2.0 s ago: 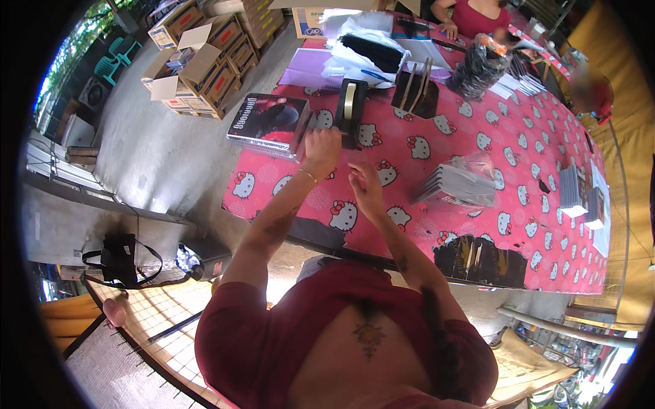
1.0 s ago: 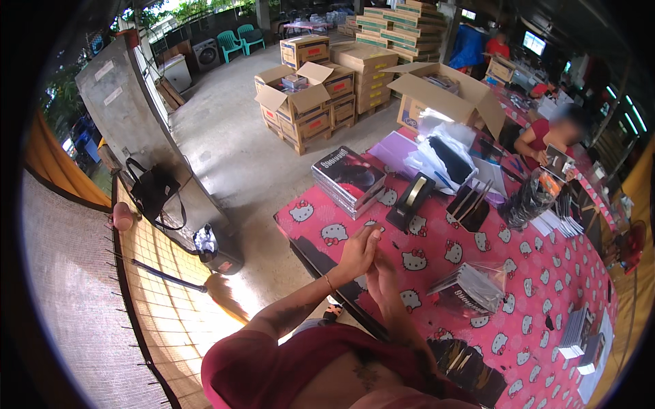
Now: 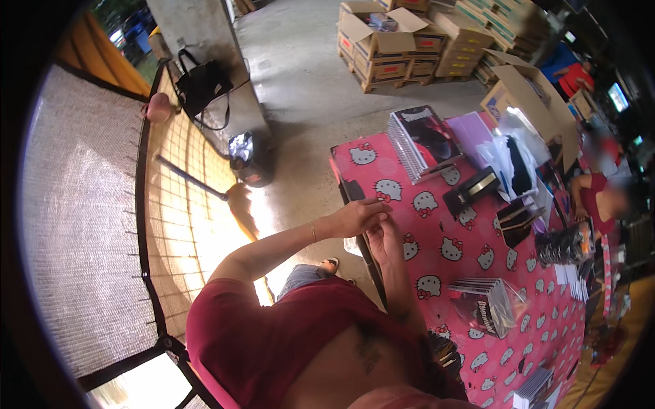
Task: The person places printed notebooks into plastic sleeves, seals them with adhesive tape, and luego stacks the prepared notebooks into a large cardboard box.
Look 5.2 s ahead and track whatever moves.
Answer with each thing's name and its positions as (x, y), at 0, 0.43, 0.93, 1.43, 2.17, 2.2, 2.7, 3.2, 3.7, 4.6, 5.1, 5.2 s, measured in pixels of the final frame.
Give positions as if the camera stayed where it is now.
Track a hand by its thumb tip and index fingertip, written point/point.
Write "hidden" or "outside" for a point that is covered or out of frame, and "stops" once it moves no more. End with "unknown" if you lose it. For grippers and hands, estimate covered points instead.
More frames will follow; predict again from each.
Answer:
left hand: (378, 216)/(389, 206) (257, 132)/(249, 114) (466, 235)/(483, 217) (502, 296)/(512, 287) (488, 299)/(495, 295) (490, 299)/(496, 294) (500, 294)/(500, 290) (489, 304)/(507, 276) (480, 303)/(489, 300) (502, 225)/(502, 221) (448, 186)/(449, 187) (442, 193)/(442, 195)
right hand: (383, 214)/(380, 209) (344, 210)/(337, 204) (533, 315)/(544, 306) (511, 308)/(521, 289) (491, 317)/(497, 312) (492, 316)/(499, 311) (494, 308)/(504, 295) (502, 308)/(510, 296) (486, 319)/(494, 313) (504, 303)/(509, 296) stops

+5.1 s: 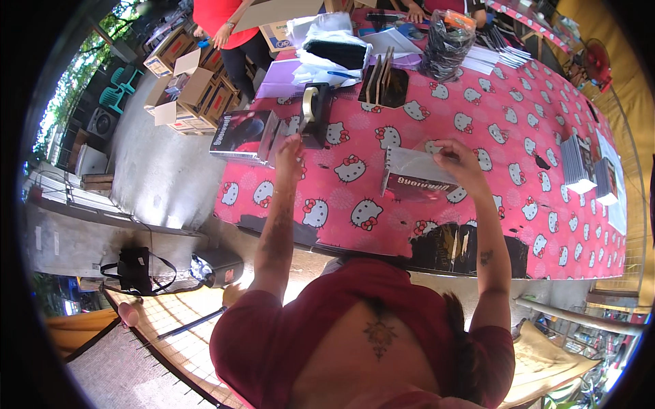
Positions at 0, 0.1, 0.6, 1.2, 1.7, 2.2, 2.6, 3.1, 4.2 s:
plastic-wrapped notebook bundle: (421, 173) (419, 173) (421, 175) (434, 175) (352, 194) (214, 144) (211, 135) (211, 135) hidden
left hand: (295, 137)/(298, 135) (297, 146)/(299, 147) (424, 150)/(414, 139) (373, 182)/(382, 162) (325, 190)/(320, 167) (221, 146)/(230, 153) (315, 195)/(295, 185) (250, 213)/(244, 208) (204, 179)/(206, 174)
right hand: (436, 157)/(436, 145) (435, 157)/(434, 145) (432, 157)/(432, 141) (366, 185)/(394, 143) (359, 275)/(344, 258) (364, 266)/(357, 254) (364, 263)/(355, 252) (290, 234)/(286, 220) (231, 193)/(239, 175)

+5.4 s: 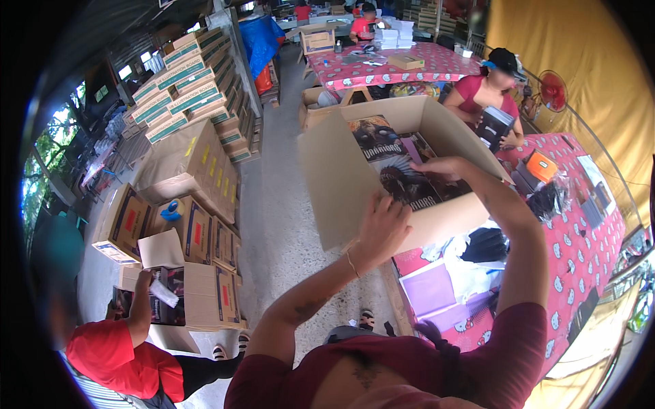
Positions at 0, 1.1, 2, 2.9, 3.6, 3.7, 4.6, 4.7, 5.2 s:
notebook stack with feather headdress cover: (403, 182) (410, 179) (458, 183) (566, 300) (572, 334) (567, 334) (527, 365) (525, 365) (529, 383)
left hand: (411, 231)/(404, 215) (414, 237)/(405, 224) (458, 171)/(457, 179) (536, 266)/(534, 266) (544, 299)/(547, 295) (542, 300)/(541, 296) (477, 382)/(482, 382) (476, 379)/(483, 379) (481, 373)/(510, 373)
right hand: (410, 167)/(412, 178) (407, 168)/(404, 182) (506, 216)/(487, 206) (541, 309)/(527, 291) (540, 343)/(532, 321) (536, 344)/(529, 323) (494, 367)/(511, 365) (493, 365)/(511, 363) (524, 369)/(518, 361)

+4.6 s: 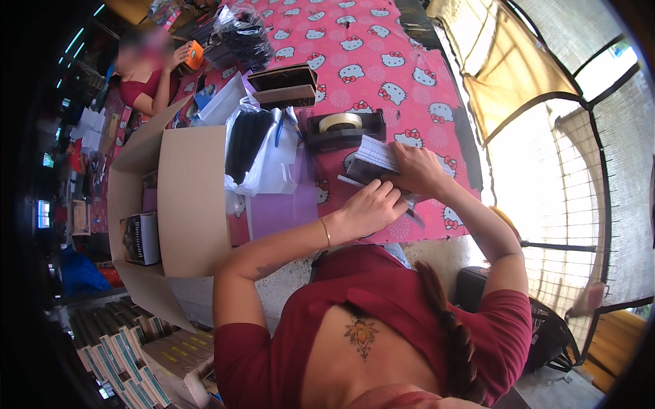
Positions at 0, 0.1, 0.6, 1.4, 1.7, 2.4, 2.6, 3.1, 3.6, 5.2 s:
notebook stack with feather headdress cover: (377, 166) (377, 167) (403, 179) (414, 154) (388, 28) (318, 32) (312, 46) stops
notebook stack with feather headdress cover: hidden hidden hidden hidden hidden hidden hidden (155, 243) (176, 232) (152, 48)
left hand: (390, 210)/(395, 202) (390, 204)/(396, 195) (391, 190)/(407, 159) (397, 181)/(397, 145) (377, 65)/(376, 61) (133, 147)/(127, 137) (133, 223)/(126, 218) (185, 250)/(173, 252) (187, 242)/(180, 252) (186, 247)/(173, 250)
right hand: (387, 178)/(398, 151) (384, 176)/(396, 151) (408, 144)/(400, 139) (418, 191)/(461, 140) (418, 79)/(405, 73) (342, 32)/(343, 41) (347, 28)/(357, 32) (132, 173)/(136, 164) (163, 223)/(177, 204) (142, 15)/outside

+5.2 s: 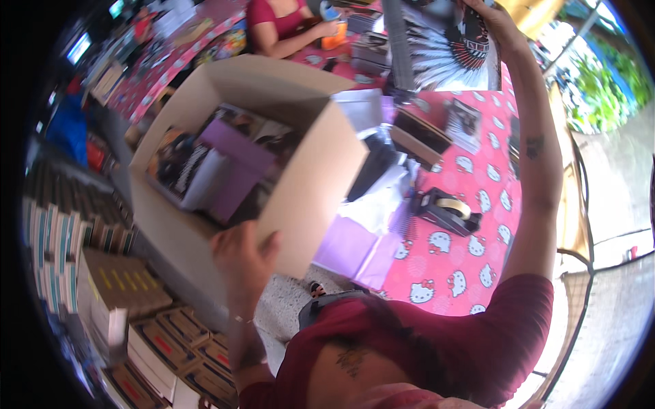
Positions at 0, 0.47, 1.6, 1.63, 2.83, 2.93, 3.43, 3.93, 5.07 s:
notebook stack with feather headdress cover: (445, 43) (483, 97) (471, 120) stops
notebook stack with orange warrior cover: (184, 166) (184, 166) (184, 166) (184, 166) (186, 159) (188, 158) (186, 157) (194, 155) (430, 30)
left hand: (278, 234)/(257, 227) (259, 241)/(239, 232) (279, 232)/(258, 229) (280, 231)/(260, 228) (283, 231)/(265, 232) (283, 231)/(265, 231) (281, 231)/(264, 232) (281, 230)/(266, 234) (457, 66)/outside
right hand: outside (498, 86)/(488, 90) (225, 162)/(224, 144) (224, 162)/(223, 144) (220, 149)/(213, 139) (222, 148)/(214, 138) (213, 120)/(210, 140) (215, 109)/(216, 137) (565, 93)/(575, 54)

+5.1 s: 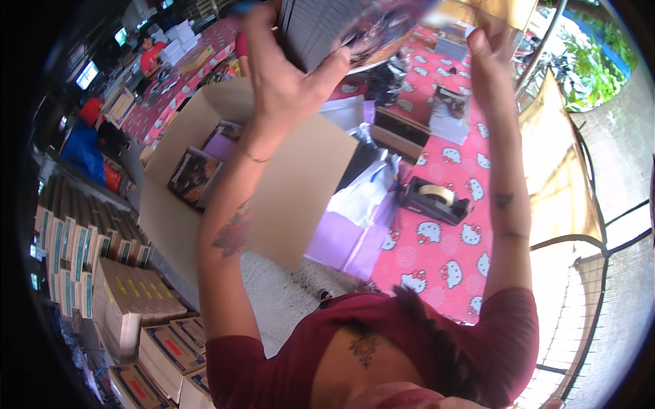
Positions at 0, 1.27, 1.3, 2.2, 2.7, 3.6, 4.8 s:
notebook stack with orange warrior cover: (348, 29) (458, 95) stops
notebook stack with orange warrior cover: (194, 177) (194, 177) (194, 177) (178, 183) (167, 183) (458, 62) (363, 90)
purple sheet: (219, 146) (219, 146) (219, 146) (219, 146) (219, 146) (219, 146) (201, 180)
left hand: (340, 47)/(289, 3) (271, 169)/(258, 136) (265, 177)/(250, 146) (259, 222)/(247, 221) (257, 224)/(244, 223) (245, 229)/(230, 218) (259, 218)/(249, 220)
right hand: (466, 32)/outside (485, 103)/(477, 102) (497, 103)/(490, 103) (200, 171)/(221, 173) (187, 174)/(195, 166) (472, 71)/(464, 73) (238, 158)/(243, 145)

